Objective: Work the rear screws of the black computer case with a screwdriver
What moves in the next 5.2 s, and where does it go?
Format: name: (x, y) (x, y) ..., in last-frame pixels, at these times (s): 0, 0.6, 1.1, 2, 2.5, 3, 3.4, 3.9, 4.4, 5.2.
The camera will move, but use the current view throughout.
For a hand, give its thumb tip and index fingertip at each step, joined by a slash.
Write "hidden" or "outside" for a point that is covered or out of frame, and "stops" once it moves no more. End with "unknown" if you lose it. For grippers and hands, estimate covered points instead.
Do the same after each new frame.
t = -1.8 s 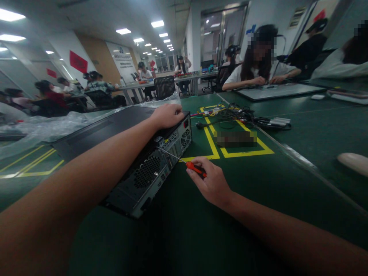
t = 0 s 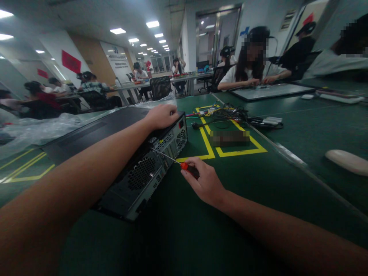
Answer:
screwdriver with orange and black handle: (179, 163) (180, 163) (180, 163) (182, 172) (182, 165) (179, 165) stops
right hand: (182, 170)/(181, 166) (182, 170)/(181, 166) (182, 170)/(181, 165) (185, 181)/(183, 177) (180, 172)/(179, 170) (178, 173)/(177, 171) (178, 173)/(177, 171) (183, 171)/(185, 169) (184, 167)/(181, 168) (182, 172)/(183, 170)

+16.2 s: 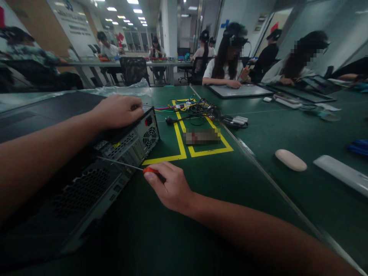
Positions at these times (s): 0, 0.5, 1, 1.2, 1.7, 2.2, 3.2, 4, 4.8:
right hand: (141, 176)/(142, 174) (140, 181)/(145, 176) (143, 175)/(146, 171) (143, 174)/(144, 171) (144, 176)/(146, 171) (144, 177)/(144, 169) (146, 175)/(147, 170) (145, 176)/(148, 169) (144, 175)/(144, 171)

